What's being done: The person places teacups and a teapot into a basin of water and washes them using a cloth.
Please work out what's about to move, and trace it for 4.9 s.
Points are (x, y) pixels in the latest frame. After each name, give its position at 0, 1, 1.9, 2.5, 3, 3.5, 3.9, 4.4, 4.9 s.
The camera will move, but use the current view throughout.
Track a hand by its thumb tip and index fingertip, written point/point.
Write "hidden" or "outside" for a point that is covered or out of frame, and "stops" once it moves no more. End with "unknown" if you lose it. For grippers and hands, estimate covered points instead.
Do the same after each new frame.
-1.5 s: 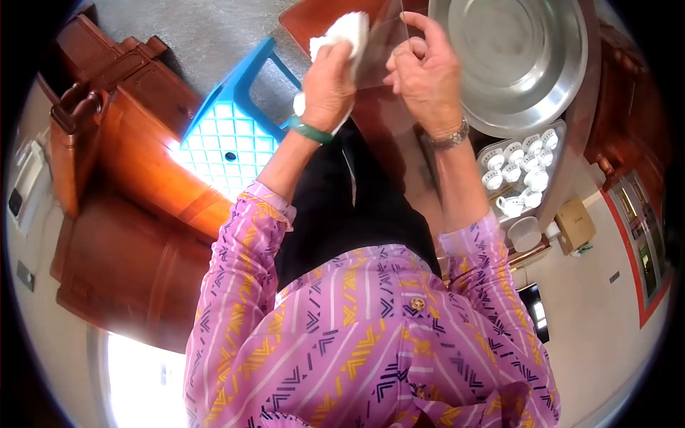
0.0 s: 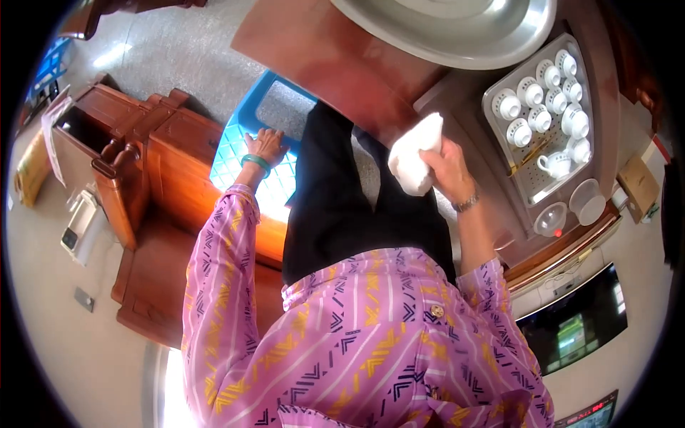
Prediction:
white cloth: (414, 155) (413, 152) (413, 166) (415, 165) (414, 167) (369, 175) (349, 188) (397, 47) (381, 181)
blue plastic stool: (257, 144) (264, 135) (322, 177) (316, 151) (343, 134) stops
left hand: (285, 148)/(281, 134) (275, 149)/(272, 138) (249, 140)/(246, 146) (234, 141)/(233, 146) (240, 99)/(241, 100) (359, 172)/(369, 155) (353, 163)/(353, 162) (289, 121)/(290, 118) (265, 101)/(267, 99)
right hand: (424, 153)/(417, 145) (429, 147)/(425, 152) (441, 161)/(439, 165) (442, 161)/(442, 160) (441, 168)/(440, 161) (404, 173)/(407, 149) (352, 181)/(366, 167) (368, 68)/(369, 61) (401, 167)/(402, 146)

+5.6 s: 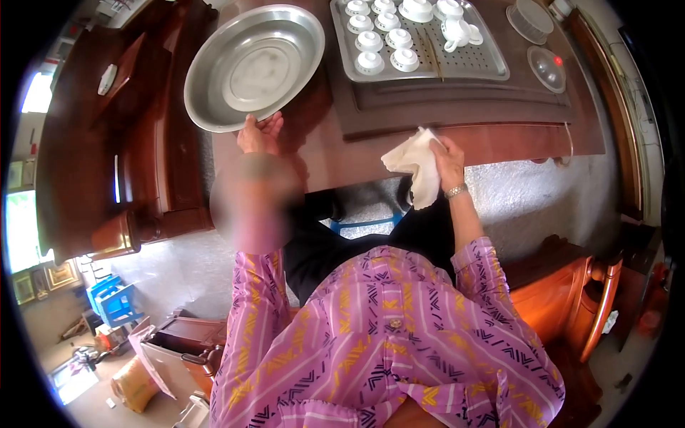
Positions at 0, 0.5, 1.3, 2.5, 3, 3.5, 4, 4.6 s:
white cloth: (417, 165) (415, 165) (416, 164) (417, 165) (416, 162) (417, 162) (423, 162) (408, 146)
large steel basin: (255, 70) (257, 70) (258, 75) (264, 94) stops
left hand: (249, 114)/(261, 115) (253, 114)/(261, 113) (254, 120)/(262, 121) (274, 153)/(287, 160) (247, 177)/(229, 171) (246, 133)/(259, 122) (241, 131)/(258, 123) (250, 120)/(239, 112)
right hand: (432, 141)/(429, 140) (431, 141)/(430, 140) (431, 141)/(429, 140) (431, 141)/(429, 139) (433, 141)/(430, 139) (434, 143)/(432, 141) (443, 141)/(439, 141) (425, 123)/(423, 115)

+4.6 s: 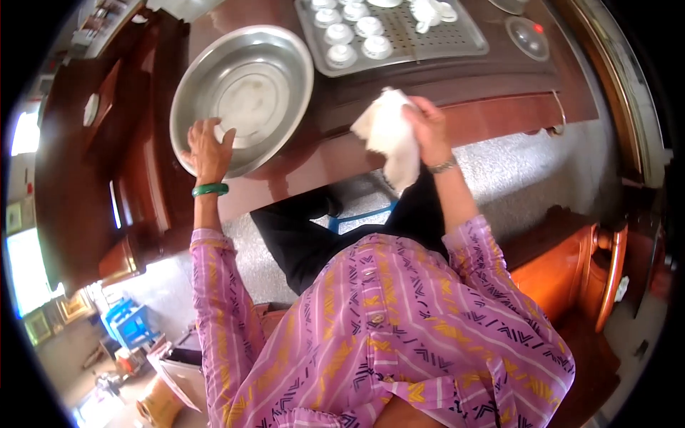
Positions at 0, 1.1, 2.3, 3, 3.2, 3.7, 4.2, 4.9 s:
white cloth: (390, 135) (385, 136) (333, 156) (287, 199) (286, 199) (301, 196) (307, 194) (307, 191)
small white teapot with handle: (425, 12) (425, 12) outside (230, 80) (232, 89) (255, 98) stops
white porcelain lid: (445, 13) (445, 13) (445, 13) (445, 13) (445, 13) (445, 13) (445, 13) (411, 1)
left hand: (229, 131)/(218, 125) (341, 140)/(323, 114) (323, 165)/(310, 151) (282, 213)/(270, 204) (281, 212)/(269, 203) (293, 207)/(280, 197) (296, 202)/(287, 193) (297, 200)/(286, 192)
right hand: (403, 109)/(401, 101) (405, 114)/(395, 98) (413, 6)/(414, 12) (239, 83)/(242, 86) (242, 87)/(246, 90) (248, 51)/(248, 53) (448, 18)/(450, 16) outside/(416, 1)

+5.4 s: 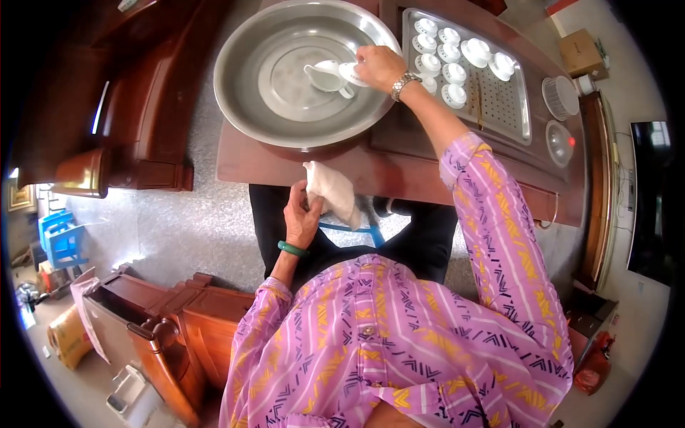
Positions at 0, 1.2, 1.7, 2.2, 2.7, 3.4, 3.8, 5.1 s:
white porcelain tea bowl: (475, 51) (474, 49) (473, 51) (354, 24) (322, 44) (337, 46) stops
white porcelain tea bowl: (502, 65) (502, 65) (502, 65) (502, 65) (502, 65) (502, 65) (502, 65) (264, 61)
right hand: (361, 66)/(361, 62) (475, 46)/(483, 39) (469, 57)/(479, 38) (344, 28)/(354, 15) (324, 44)/(341, 31) (379, 49)/(368, 45) (471, 23)/(477, 17) (258, 69)/(272, 45)

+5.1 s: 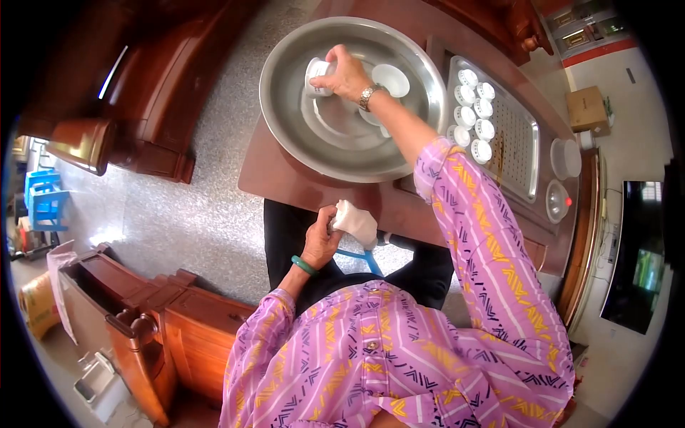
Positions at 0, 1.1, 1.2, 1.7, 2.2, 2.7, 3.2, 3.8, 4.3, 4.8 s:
white porcelain tea bowl: (319, 76) (345, 85) stops
small white teacup: (481, 151) (481, 151) (480, 150) (480, 148) (486, 132) (335, 149) (338, 162) (347, 151) (355, 142) (355, 142)
small white teacup: (484, 129) (484, 129) (484, 129) (486, 127) (496, 116) (319, 122) (323, 127) (327, 132) (331, 129) (331, 126)
right hand: (313, 84)/(331, 62) (421, 69)/(417, 66) (475, 95)/(477, 90) (480, 129)/(491, 120) (490, 111)/(499, 107) (315, 127)/(318, 111) (307, 151)/(323, 149) (328, 136)/(325, 133) (337, 131)/(334, 120) (352, 138)/(349, 124)

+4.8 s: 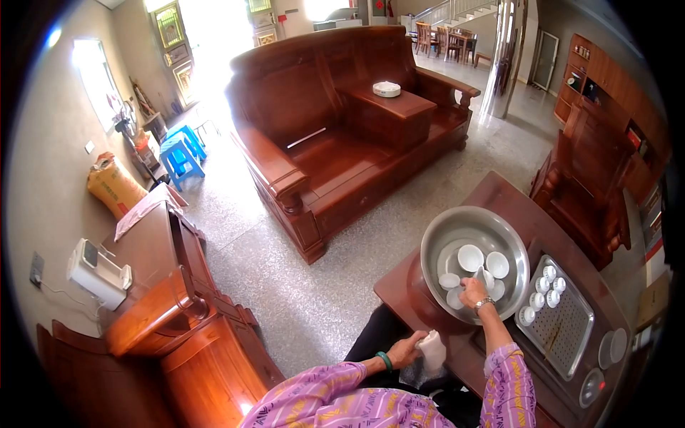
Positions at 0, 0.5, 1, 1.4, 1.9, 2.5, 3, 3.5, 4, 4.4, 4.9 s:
small white teacup: (536, 301) (536, 301) (536, 301) (536, 301) (536, 301) (536, 301) (536, 301) (536, 299) (539, 285) hidden hidden
right hand: (460, 294)/(462, 284) (477, 285)/(481, 276) (485, 289)/(486, 284) (486, 288)/(485, 285) unknown

